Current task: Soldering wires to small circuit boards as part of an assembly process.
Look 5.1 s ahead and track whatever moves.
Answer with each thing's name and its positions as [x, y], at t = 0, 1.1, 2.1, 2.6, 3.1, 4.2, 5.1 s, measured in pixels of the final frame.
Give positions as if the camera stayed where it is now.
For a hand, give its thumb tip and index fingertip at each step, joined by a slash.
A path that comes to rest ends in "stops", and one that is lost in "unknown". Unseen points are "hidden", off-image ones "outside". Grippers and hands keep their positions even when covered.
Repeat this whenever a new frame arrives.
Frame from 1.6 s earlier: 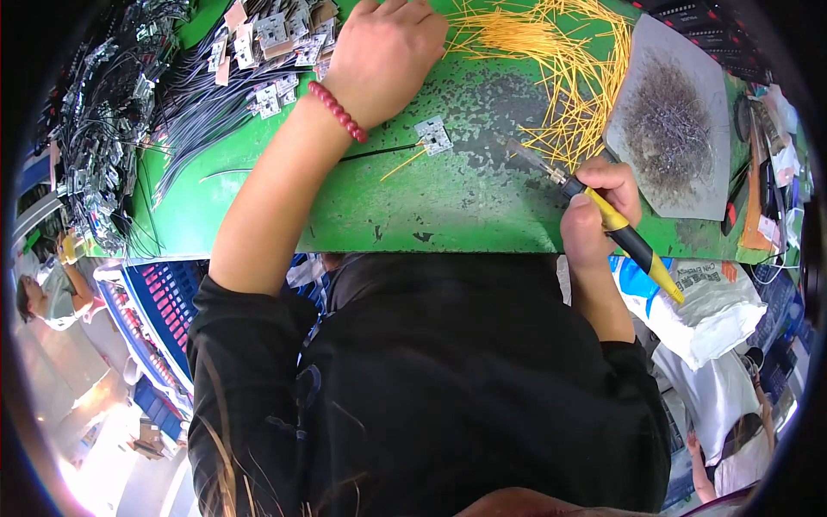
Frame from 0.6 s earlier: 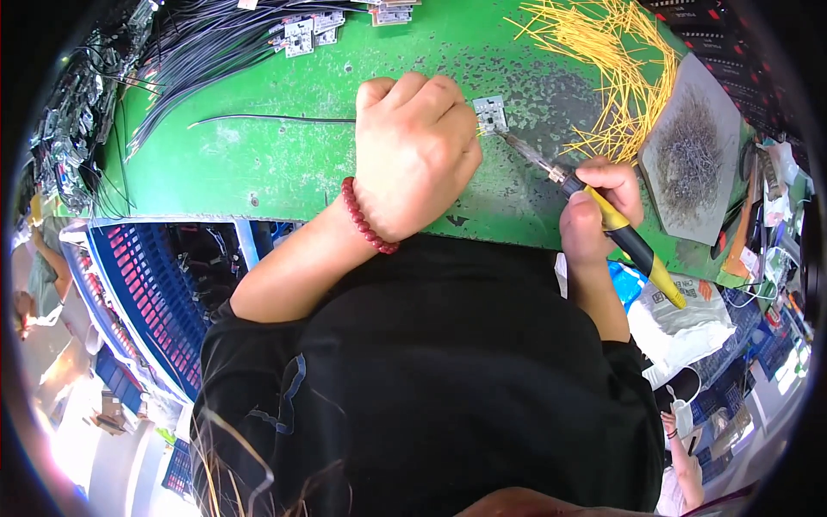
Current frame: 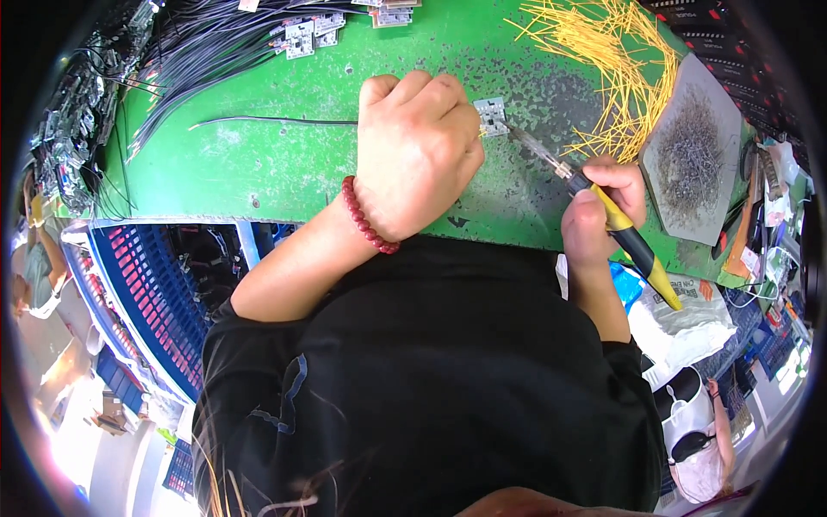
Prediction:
yellow and black soldering iron: [602, 213] [581, 192] [597, 212] [626, 223] hidden [551, 192] [604, 204]
small square circuit board with black lead: [490, 116] [490, 116] [490, 116] [490, 116] [490, 116] [490, 116] [508, 122]
black plastic toy police car shell: hidden hidden outside outside stops
short yellow wire: [483, 131] [465, 151] [465, 151] [465, 151] [465, 151] [465, 151] hidden
right hand: [577, 194]/[592, 172] [547, 160]/[554, 134] [589, 171]/[606, 162] [597, 181]/[616, 164] [572, 172]/[586, 156] [536, 158]/[552, 147] [567, 167]/[580, 146]

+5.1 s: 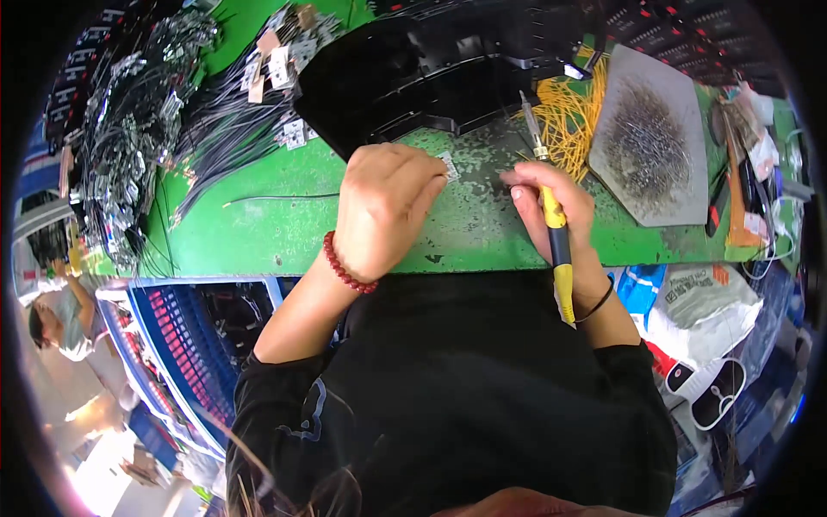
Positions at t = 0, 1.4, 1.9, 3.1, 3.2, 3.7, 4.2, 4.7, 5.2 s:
yellow and black soldering iron: [553, 211] [476, 189] [510, 185] [541, 191] [534, 194] [538, 193] [537, 194] [519, 191] [523, 191]
small square circuit board with black lead: [447, 165] [449, 171] [458, 186] stops
right hand: [515, 189]/[515, 167] [455, 185]/[446, 158] [469, 173]/[472, 146] [495, 170]/[503, 152] [495, 175]/[500, 153] [490, 175]/[500, 145] [484, 176]/[495, 152] [479, 166]/[483, 153] [473, 175]/[486, 145]

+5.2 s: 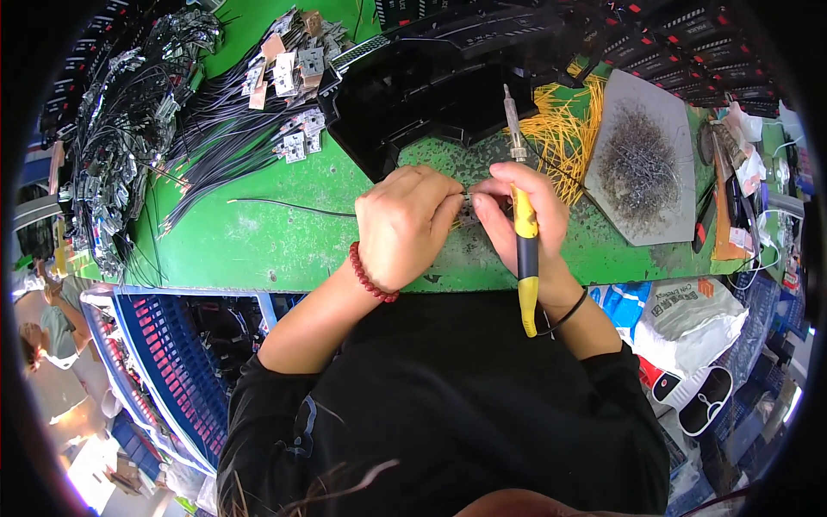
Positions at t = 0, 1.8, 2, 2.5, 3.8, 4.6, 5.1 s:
yellow and black soldering iron: [525, 215] [533, 224] [520, 226] [503, 223] [563, 240] [529, 236] [546, 220]
left hand: [456, 196]/[454, 192] [448, 190]/[446, 186] [450, 188]/[446, 187] [450, 200]/[449, 197] [454, 199]/[452, 199] [433, 194]/[438, 181] [139, 198]/[135, 200]
right hand: [475, 197]/[491, 169] [488, 199]/[500, 178] [482, 200]/[490, 185] [478, 221]/[479, 191] [534, 216]/[533, 206] [500, 214]/[499, 199] [523, 192]/[523, 179]

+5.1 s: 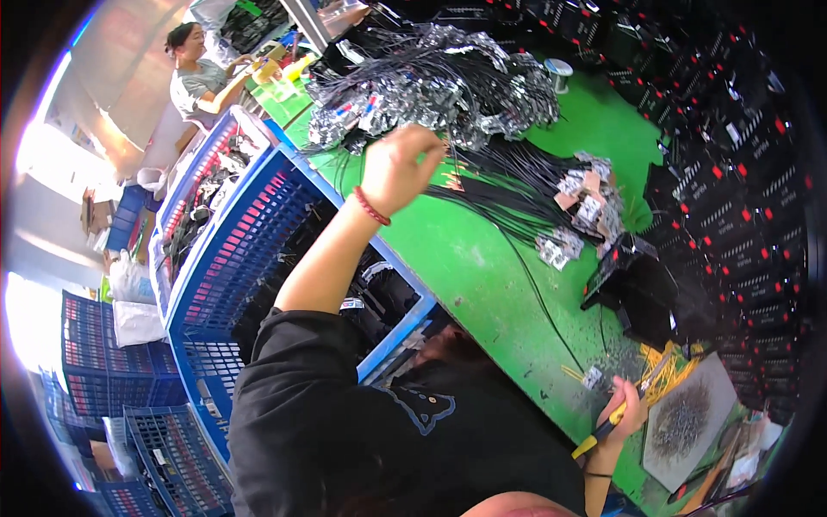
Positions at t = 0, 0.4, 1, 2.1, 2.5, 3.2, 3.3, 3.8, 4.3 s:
yellow and black soldering iron: [620, 411] [617, 411] [620, 412] [643, 425] [716, 445] [678, 397] [658, 389] [603, 399] [586, 393]
bunch of long silver circuit boards with black wires: hidden hidden [342, 53] outside [724, 306] [692, 253] [648, 210] [474, 220] [498, 223]
left hand: [439, 152]/[436, 149] [424, 128]/[422, 92] [336, 61]/[341, 59] outside [734, 368]/[761, 383] [720, 267]/[697, 257] [695, 214]/[685, 209] [481, 213]/[475, 210] [516, 267]/[529, 252]
right hand: [621, 387]/[629, 380] [619, 387]/[624, 378] [627, 391]/[629, 379] [642, 388]/[655, 383] [709, 373]/[767, 366] [663, 339]/[697, 348] [647, 350]/[673, 355] [597, 380]/[607, 366] [578, 371]/[588, 361]

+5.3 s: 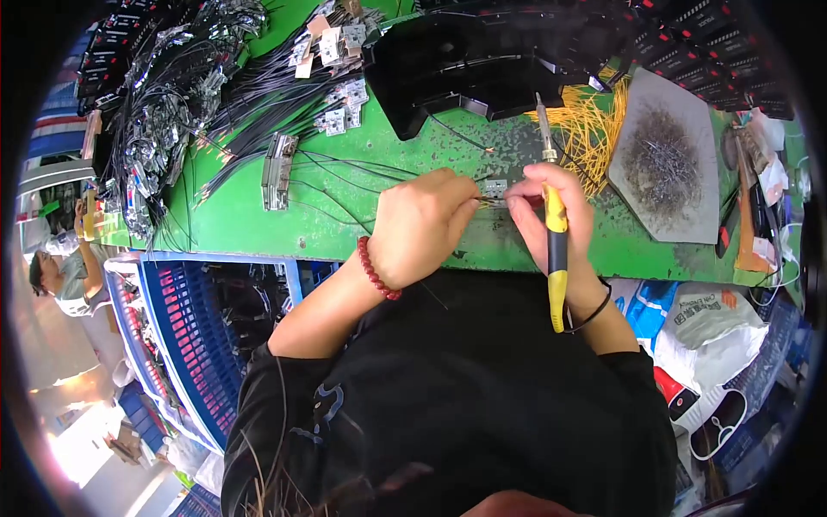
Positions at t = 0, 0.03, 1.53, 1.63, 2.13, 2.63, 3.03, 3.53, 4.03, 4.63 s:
yellow and black soldering iron: [556, 217] [555, 216] [545, 219] [551, 219] [566, 221] [568, 220] [573, 214] [553, 228] [676, 250] [705, 270]
left hand: [469, 204]/[471, 198] [474, 203]/[475, 197] [484, 208]/[481, 203] [484, 208]/[481, 203] [487, 211]/[482, 209] [485, 212]/[484, 208] [483, 205]/[481, 201] [489, 193]/[488, 191] [486, 189]/[483, 191] [482, 190]/[478, 191]
right hand: [510, 198]/[527, 168] [509, 199]/[526, 168] [510, 203]/[517, 176] [507, 205]/[518, 176] [514, 206]/[536, 174] [512, 208]/[535, 170] [534, 192]/[543, 170] [522, 208]/[523, 188] [685, 237]/[660, 188] [698, 235]/[699, 231]

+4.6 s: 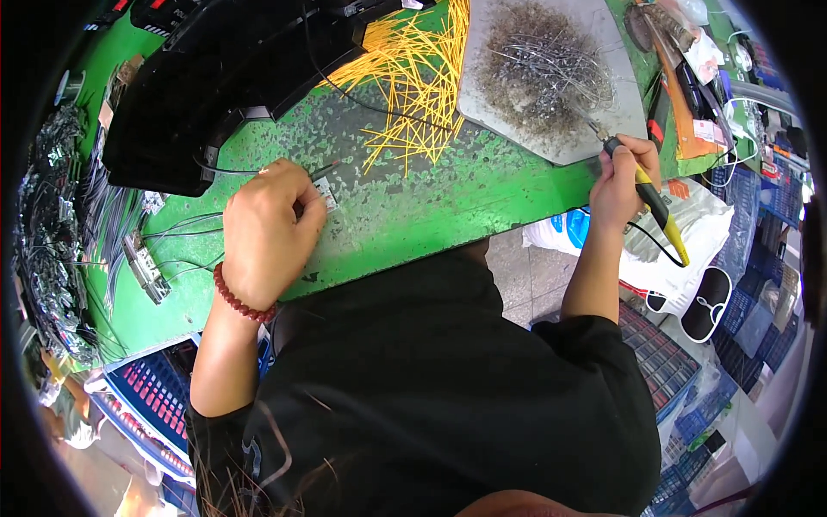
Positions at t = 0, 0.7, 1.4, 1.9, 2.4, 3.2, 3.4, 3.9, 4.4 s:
yellow and black soldering iron: [640, 184] [641, 188] [469, 215] [458, 216] [464, 213] [471, 215] [468, 211] [417, 186] [425, 209]
small square circuit board with black lead: [324, 194] [324, 194] [324, 194] [324, 194] [324, 194] [324, 194] [324, 194] [322, 202] [323, 238]
right hand: [619, 144]/[620, 139] [625, 156]/[623, 151] [429, 207]/[440, 188] [416, 210]/[429, 188] [425, 208]/[435, 185] [428, 210]/[439, 188] [432, 208]/[445, 183] [362, 174]/[354, 138] [360, 193]/[358, 163]

